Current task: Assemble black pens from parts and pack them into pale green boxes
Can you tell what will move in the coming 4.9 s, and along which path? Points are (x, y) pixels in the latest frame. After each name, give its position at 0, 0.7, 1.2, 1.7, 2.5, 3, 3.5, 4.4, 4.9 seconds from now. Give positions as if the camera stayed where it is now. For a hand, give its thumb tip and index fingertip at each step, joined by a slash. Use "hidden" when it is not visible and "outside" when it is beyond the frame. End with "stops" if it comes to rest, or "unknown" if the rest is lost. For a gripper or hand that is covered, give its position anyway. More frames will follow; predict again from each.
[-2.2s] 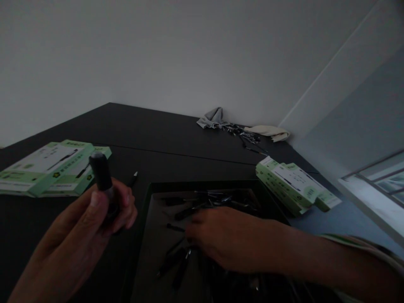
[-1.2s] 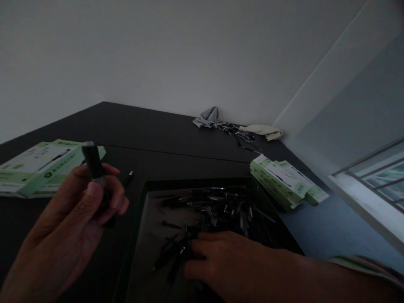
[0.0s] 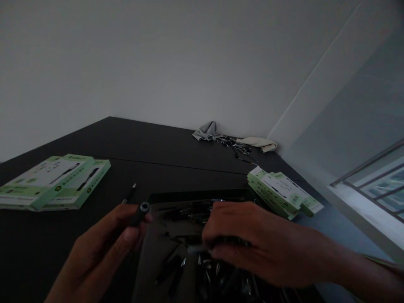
black pen barrel: (134, 221) (146, 254) (137, 236) (113, 215) (109, 214) (107, 213) (108, 216) hidden hidden
pen ink refill: (203, 248) (196, 254) (169, 210) hidden hidden hidden hidden hidden hidden
small metal pen spring: hidden hidden hidden hidden hidden hidden hidden (168, 222) (157, 229)
left hand: (133, 231)/(141, 221) (143, 259)/(162, 240) (146, 239)/(150, 238) (105, 222)/(115, 209) unknown
right hand: (212, 250)/(206, 253) (225, 255)/(219, 261) (169, 220)/(158, 219) (174, 219)/(173, 224) (179, 244)/(178, 245) (174, 217)/(172, 218) (169, 235)/(165, 231) (159, 232)/(160, 224) (151, 236)/(147, 232)

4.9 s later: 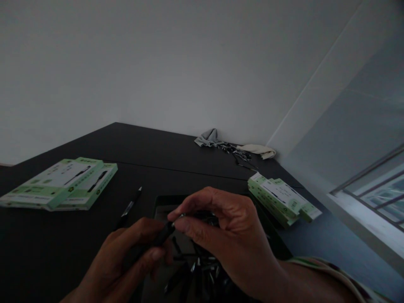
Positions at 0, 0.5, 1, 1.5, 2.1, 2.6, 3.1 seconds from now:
black pen barrel: hidden (146, 246) (144, 247) (146, 244) (146, 229) (138, 219) (136, 217)
small metal pen spring: (179, 218) (172, 220) (168, 229) (167, 226) hidden hidden hidden
right hand: (174, 224)/(172, 219) (167, 229)/(168, 227) (163, 244)/(168, 235) (167, 236)/(164, 230) (188, 237)/(182, 236) (202, 247)/(200, 244) (195, 267)/(191, 259)

